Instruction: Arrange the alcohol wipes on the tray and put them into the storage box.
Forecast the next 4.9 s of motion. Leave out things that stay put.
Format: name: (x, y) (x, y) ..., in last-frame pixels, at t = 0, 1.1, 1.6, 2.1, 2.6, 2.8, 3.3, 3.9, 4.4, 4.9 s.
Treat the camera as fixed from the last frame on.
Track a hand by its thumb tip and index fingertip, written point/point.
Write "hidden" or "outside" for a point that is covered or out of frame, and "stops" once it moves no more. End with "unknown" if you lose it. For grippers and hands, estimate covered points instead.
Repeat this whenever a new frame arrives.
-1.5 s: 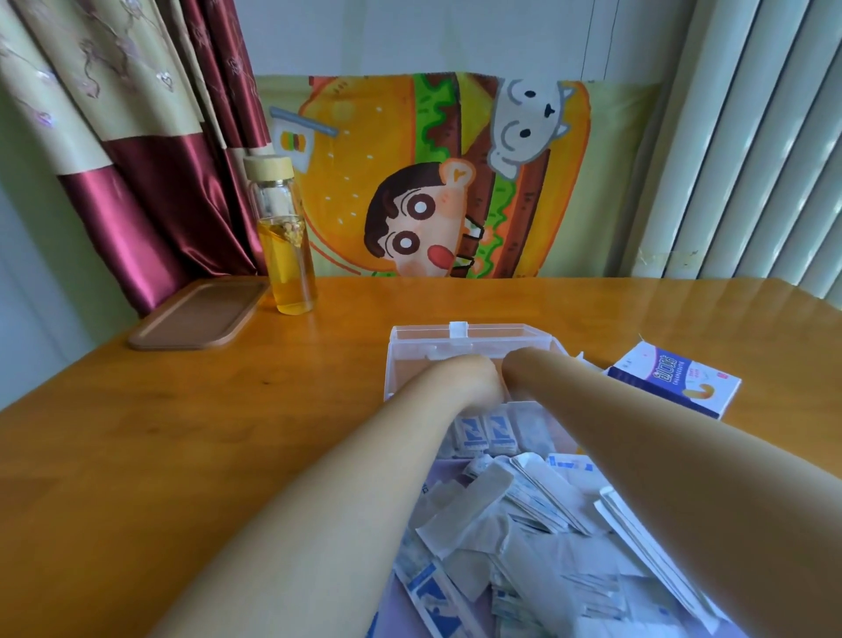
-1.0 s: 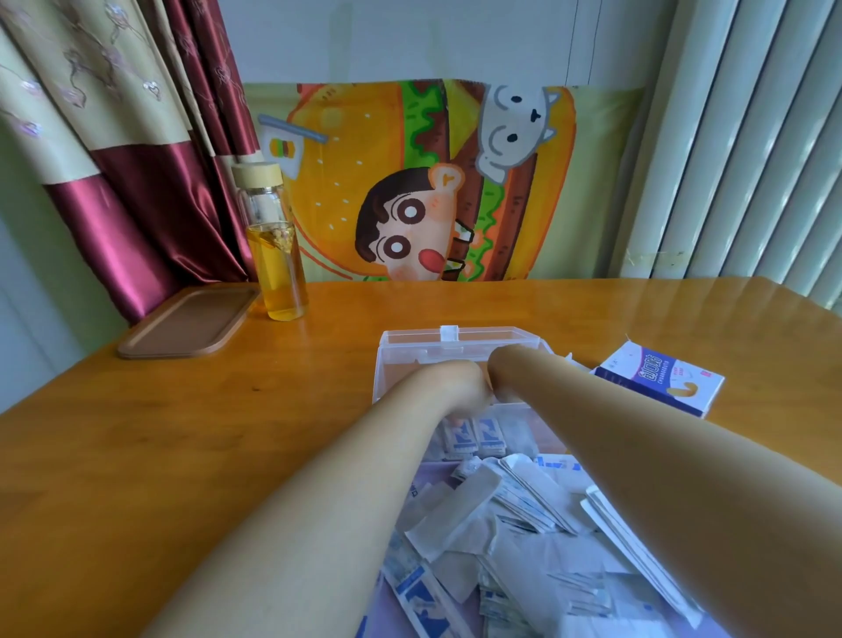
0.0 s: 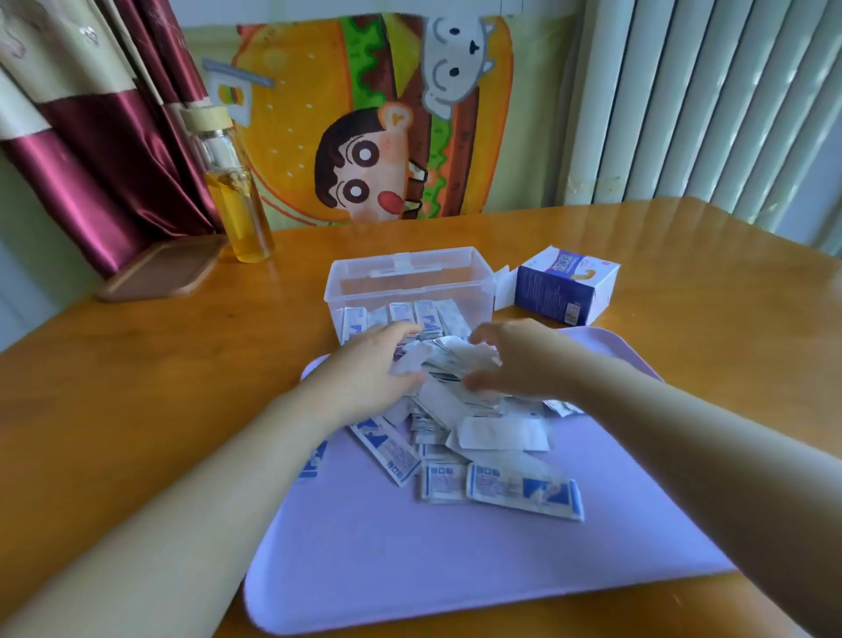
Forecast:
stack of white wipe packets: hidden (384, 394) (370, 382) (327, 383) (397, 417) (416, 420) (359, 421) (357, 423) (400, 458) (351, 439)
long blue-printed wipe packet: (524, 491) (524, 491) (524, 491) (524, 491) (524, 491) (524, 491) (524, 491) (555, 516) (593, 547) (593, 547)
left hand: (422, 369)/(420, 329) (383, 391)/(415, 374) (385, 380)/(390, 365) (339, 374)/(344, 350) (398, 382)/(424, 362) (360, 354)/(439, 354) (358, 366)/(377, 353) (346, 370)/(370, 355) (410, 382)/(432, 387) (358, 387)/(374, 365)
right hand: (462, 376)/(469, 343) (512, 367)/(487, 403) (487, 358)/(523, 338) (449, 396)/(453, 379) (440, 393)/(436, 391) (440, 385)/(423, 384) (487, 465)/(479, 427) (510, 476)/(515, 444) (475, 414)/(467, 439) (456, 510)/(438, 494)

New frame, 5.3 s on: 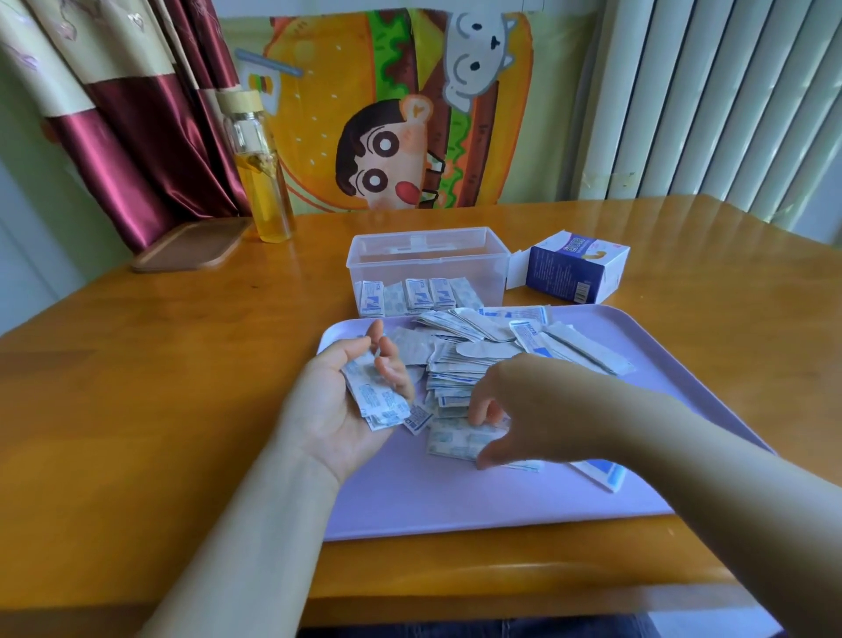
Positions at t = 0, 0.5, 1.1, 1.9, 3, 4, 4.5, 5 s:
stack of white wipe packets: (374, 391) (363, 384) (413, 388) (375, 393) (458, 364) (467, 206) (465, 217) (474, 268)
long blue-printed wipe packet: (595, 471) (567, 438) (561, 461) (561, 461) (561, 461) (561, 461) hidden hidden
left hand: (383, 336)/(394, 321) (371, 332)/(378, 317) (415, 325)/(439, 312) (353, 315)/(372, 310) (490, 363)/(509, 360) (485, 216)/(502, 222) (462, 219)/(464, 221) (473, 274)/(469, 275)
right hand: (464, 459)/(459, 419) (467, 443)/(493, 417) (420, 373)/(425, 359) (472, 419)/(501, 429) (440, 438)/(407, 290) (477, 179)/(471, 184) (476, 175)/(462, 173) (481, 224)/(474, 219)

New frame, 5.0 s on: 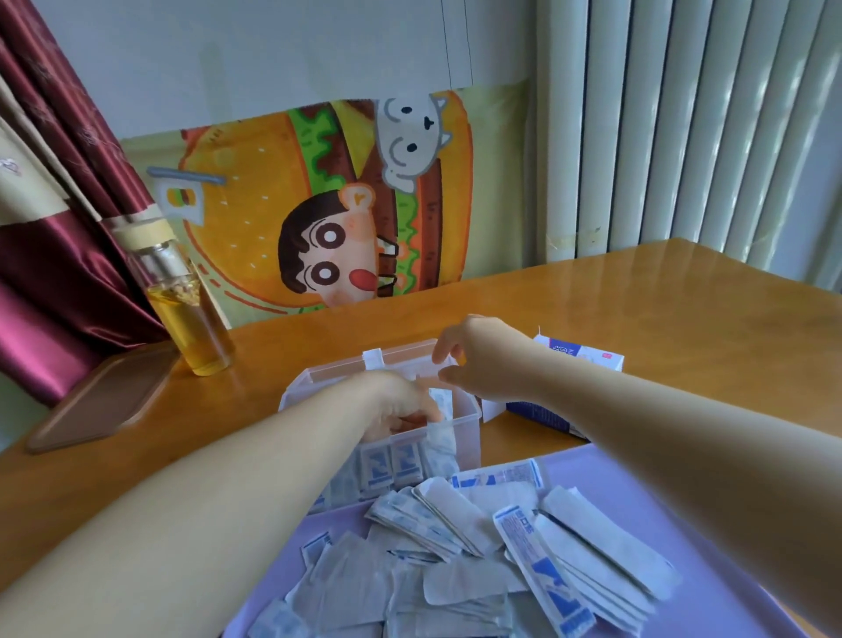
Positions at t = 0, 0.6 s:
stack of white wipe packets: (439, 408) (459, 436)
right hand: (437, 365)/(429, 354) (442, 387)/(422, 378)

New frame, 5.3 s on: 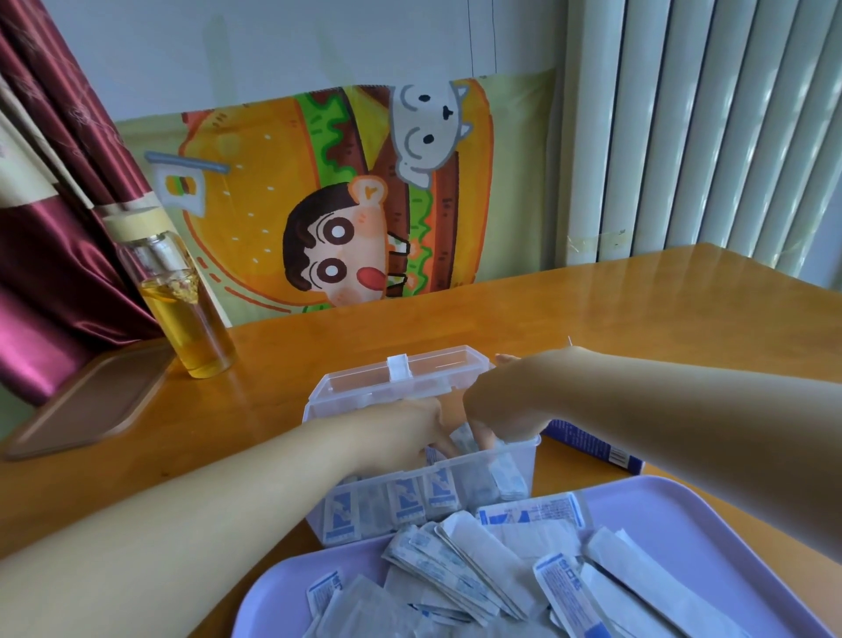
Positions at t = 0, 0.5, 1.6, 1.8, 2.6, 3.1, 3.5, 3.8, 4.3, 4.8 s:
stack of white wipe packets: (484, 460) (485, 470) (522, 626) (522, 626) hidden hidden hidden hidden hidden hidden
bunch of blue and white wipe packets: (658, 592) (658, 592) (658, 592) (654, 604) outside (423, 548) (358, 586) (418, 578) (365, 585) (349, 580)
pair of blue-printed wipe packets: hidden hidden hidden hidden hidden hidden (464, 567) (456, 572) (445, 580) (438, 571)
left hand: (422, 434)/(466, 447) (415, 452)/(424, 463) outside outside outside (418, 545)/(432, 517) (391, 565)/(400, 536) (458, 600)/(468, 625) (406, 564)/(420, 568) (382, 545)/(394, 530)
right hand: (502, 432)/(480, 441) (493, 428)/(470, 433) outside/(657, 546) outside/(710, 616) outside (424, 583)/(414, 555) (437, 599)/(421, 560) outside/(419, 625) (432, 590)/(410, 560) (437, 565)/(440, 565)

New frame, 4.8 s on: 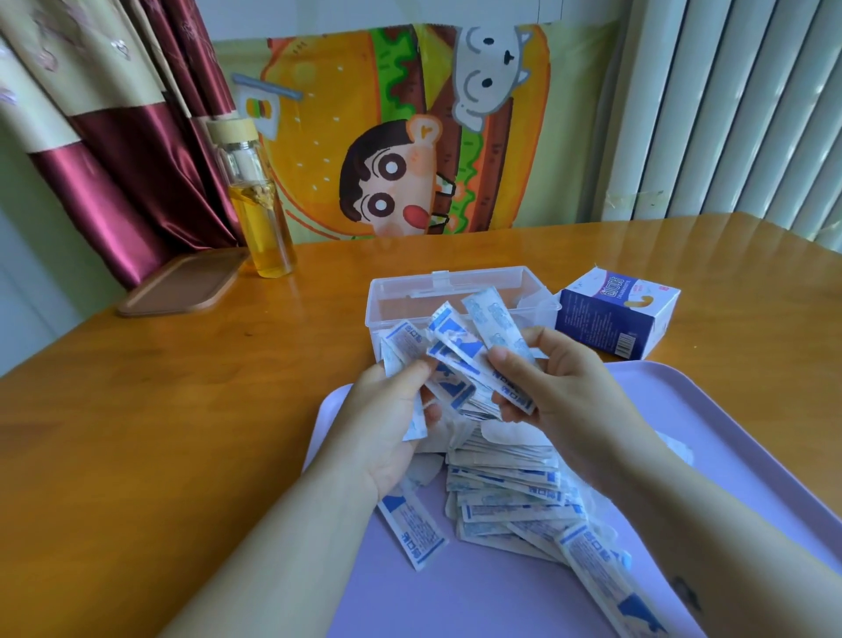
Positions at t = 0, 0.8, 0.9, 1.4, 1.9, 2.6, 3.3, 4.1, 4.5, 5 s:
bunch of blue and white wipe packets: (410, 375) (438, 361) (439, 365) (440, 404) (452, 463) (457, 456) (431, 433) (413, 419) (408, 429) (434, 396)
pair of blue-printed wipe packets: (482, 355) (450, 458) (444, 460) (510, 339) (496, 358) (474, 386) (513, 335) (500, 356) (490, 388) (486, 417)
left hand: (437, 352)/(447, 344) (471, 362)/(499, 366) (466, 363)/(493, 364) (460, 365)/(480, 367) (486, 408)/(511, 420) (476, 371)/(515, 383) (446, 341)/(470, 366) (483, 394)/(482, 382) (487, 395)/(475, 410) (466, 414)/(461, 395)
right hand: (482, 348)/(483, 354) (451, 396)/(435, 427) (444, 410)/(443, 435) (530, 337)/(506, 337) (497, 352)/(502, 371) (476, 375)/(478, 393) (524, 328)/(512, 333) (511, 355)/(494, 327) (496, 390)/(476, 380) (500, 403)/(487, 401)

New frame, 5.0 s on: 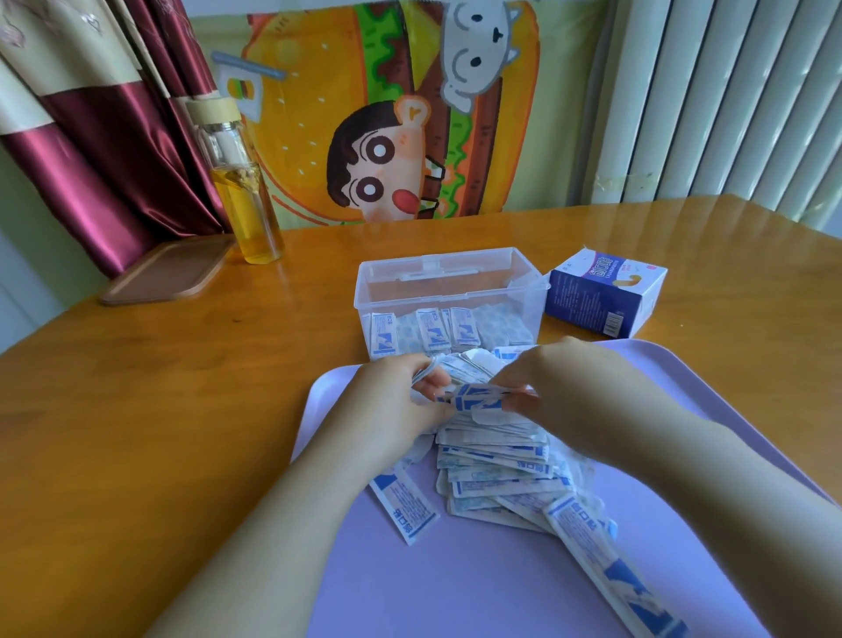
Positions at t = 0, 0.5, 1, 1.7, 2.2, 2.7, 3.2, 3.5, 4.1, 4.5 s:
bunch of blue and white wipe packets: (425, 376) (425, 372) (428, 375) (438, 384) (327, 323) (266, 345) (273, 345) (275, 347) (360, 377) (365, 359)
pair of blue-printed wipe packets: (476, 396) (492, 381) (481, 392) (477, 405) (398, 263) (396, 284) (395, 323) (393, 327) hidden hidden
left hand: (456, 393)/(451, 375) (458, 386)/(448, 389) (451, 389)/(450, 397) (462, 398)/(463, 402) (379, 275)/(385, 291) (274, 273)/(270, 288) (278, 273)/(278, 283) (281, 275)/(283, 284) (378, 335)/(367, 318) (399, 341)/(399, 322)
right hand: (490, 381)/(477, 380) (495, 380)/(487, 356) (482, 382)/(476, 369) (484, 388)/(480, 395) (389, 261)/(385, 274) (395, 303)/(414, 292) (386, 327)/(397, 320) (390, 318)/(398, 317) (361, 461)/(298, 252) (362, 426)/(324, 234)

